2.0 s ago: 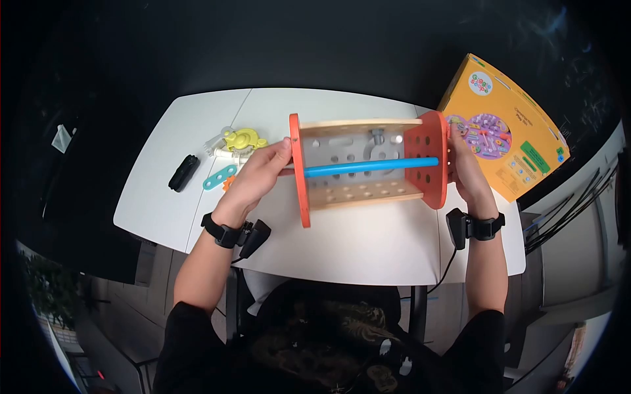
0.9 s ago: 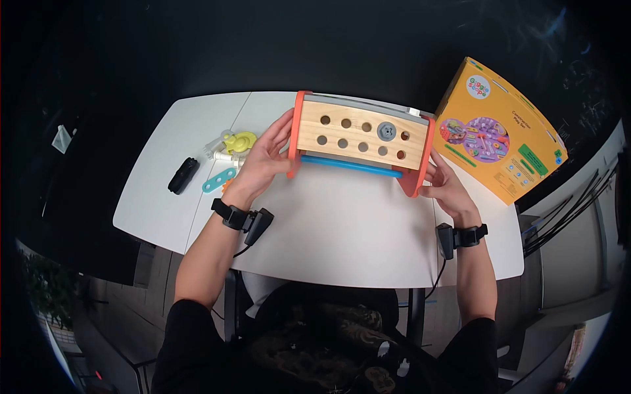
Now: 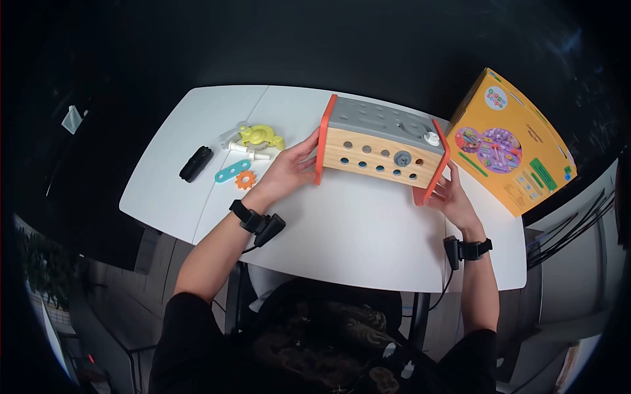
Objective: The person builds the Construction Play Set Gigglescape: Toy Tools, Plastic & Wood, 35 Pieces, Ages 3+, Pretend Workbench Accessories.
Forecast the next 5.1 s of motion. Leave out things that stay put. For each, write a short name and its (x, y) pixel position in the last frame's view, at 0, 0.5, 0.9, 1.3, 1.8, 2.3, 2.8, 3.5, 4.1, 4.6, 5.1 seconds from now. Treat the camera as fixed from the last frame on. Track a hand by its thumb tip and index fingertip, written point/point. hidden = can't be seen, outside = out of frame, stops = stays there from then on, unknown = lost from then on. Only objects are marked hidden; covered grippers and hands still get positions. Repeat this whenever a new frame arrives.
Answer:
orange toy gear: (246, 179) (246, 179) (246, 179) (246, 179) (244, 179) (258, 163) (274, 156) (350, 180) (367, 177) (376, 170) (378, 167)
white toy bolt: (238, 148) (238, 148) (238, 148) (238, 147) (236, 149) (231, 146) (269, 157) (352, 174) (367, 171) (372, 173) (376, 170)
left hand: (317, 175)/(322, 125) (293, 167)/(309, 140) (229, 144)/(235, 139) (226, 148)/(229, 145) (232, 158)/(229, 151) (231, 154)/(229, 144) (282, 171)/(265, 145) (342, 190)/(337, 170) (360, 184)/(376, 139) (359, 171)/(378, 138) (367, 167)/(379, 141)
right hand: (425, 201)/(439, 154) (426, 191)/(440, 156) (404, 191)/(407, 177) (291, 215)/(288, 205) (251, 197)/(251, 185) (264, 170)/(269, 167) (286, 149)/(288, 141) (343, 191)/(351, 185) (359, 185)/(365, 188) (364, 177)/(366, 180) (364, 184)/(360, 176)

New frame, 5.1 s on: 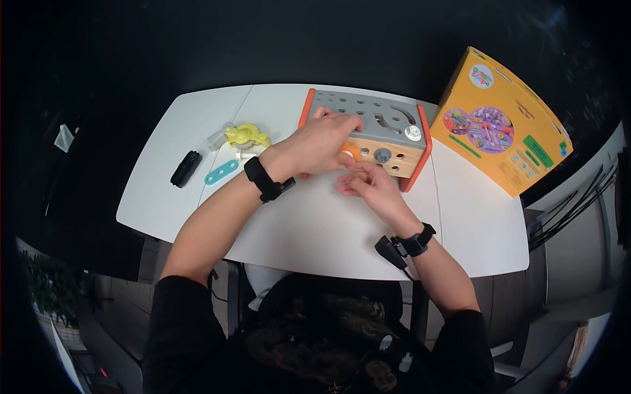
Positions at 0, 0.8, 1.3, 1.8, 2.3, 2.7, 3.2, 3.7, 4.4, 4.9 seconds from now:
wooden toy workbench with red ends: (365, 135) (365, 135) (359, 140) (357, 151) (358, 153) (357, 154) (366, 153) (365, 152) (373, 150) (372, 148)
orange toy gear: (350, 152) (341, 174) stops
white toy bolt: (347, 155) (342, 183) stops
white toy bolt: (245, 156) (245, 156) (245, 156) hidden hidden hidden (246, 155) (274, 142) (305, 140) hidden
yellow-green toy circular saw: (243, 136) (245, 136) (249, 95) (303, 79) (318, 94) (319, 95) (308, 101) stops
left hand: (350, 156)/(360, 128) (219, 133)/(227, 117) (233, 106)/(234, 81) (303, 85)/(303, 58) (308, 102)/(316, 71) (307, 109)/(309, 74) (242, 155)/(247, 143) (267, 147)/(271, 139) (314, 163)/(306, 128) (326, 192)/(302, 117)
right hand: (349, 174)/(345, 166) (402, 129)/(398, 117) (404, 137)/(396, 125) (408, 145)/(396, 132) (408, 146)/(397, 134) (412, 145)/(398, 133) (425, 141)/(411, 129) (428, 137)/(414, 123) (432, 139)/(432, 122) (423, 153)/(419, 155)

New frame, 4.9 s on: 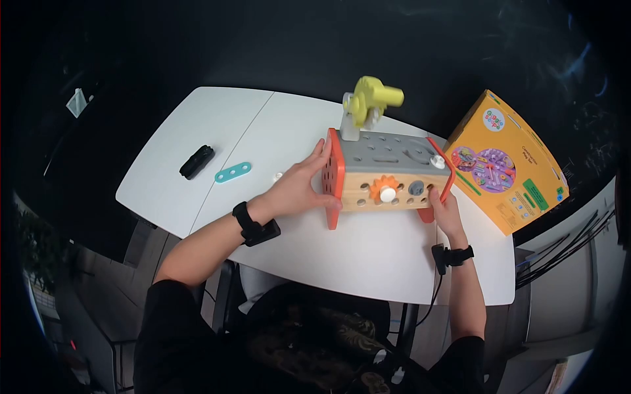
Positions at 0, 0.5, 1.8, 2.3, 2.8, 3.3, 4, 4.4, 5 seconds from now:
white toy nut: (277, 177) (277, 177) (277, 177) (285, 168) (340, 155) (350, 169) (343, 185) (336, 181) (333, 179)
left hand: (339, 209)/(327, 135) (333, 159)/(321, 137) (292, 161)/(291, 156) (282, 170)/(290, 157) (334, 164)/(334, 154) (346, 182)/(345, 170) (309, 182)/(310, 171) (306, 176)/(311, 172) (307, 175)/(311, 173)
right hand: (430, 185)/(425, 187) (445, 173)/(424, 175) (449, 170)/(443, 162) (398, 197)/(396, 188) (351, 172)/(347, 154) (353, 176)/(353, 157) (347, 185)/(348, 179) (342, 180)/(341, 175) (341, 178)/(334, 170)

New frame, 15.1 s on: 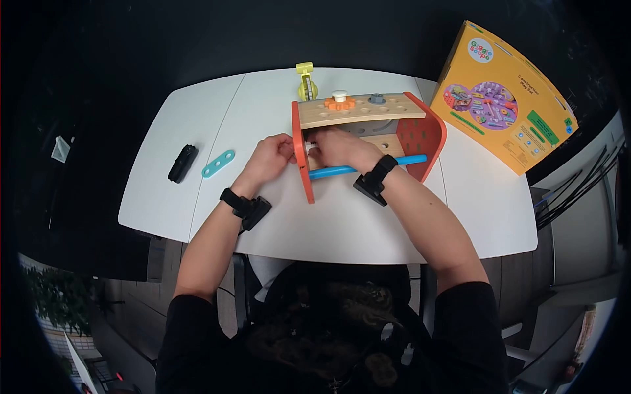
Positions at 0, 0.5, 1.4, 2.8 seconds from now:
wooden toy workbench with red ends: (365, 137) (365, 137) (365, 137) (356, 123)
left hand: (291, 143)/(297, 144) (292, 143)/(296, 144) (283, 100)/(289, 125) (290, 149)/(289, 113)
right hand: (313, 150)/(310, 141) (313, 149)/(314, 144) (443, 91)/(427, 108) (404, 166)/(416, 96)

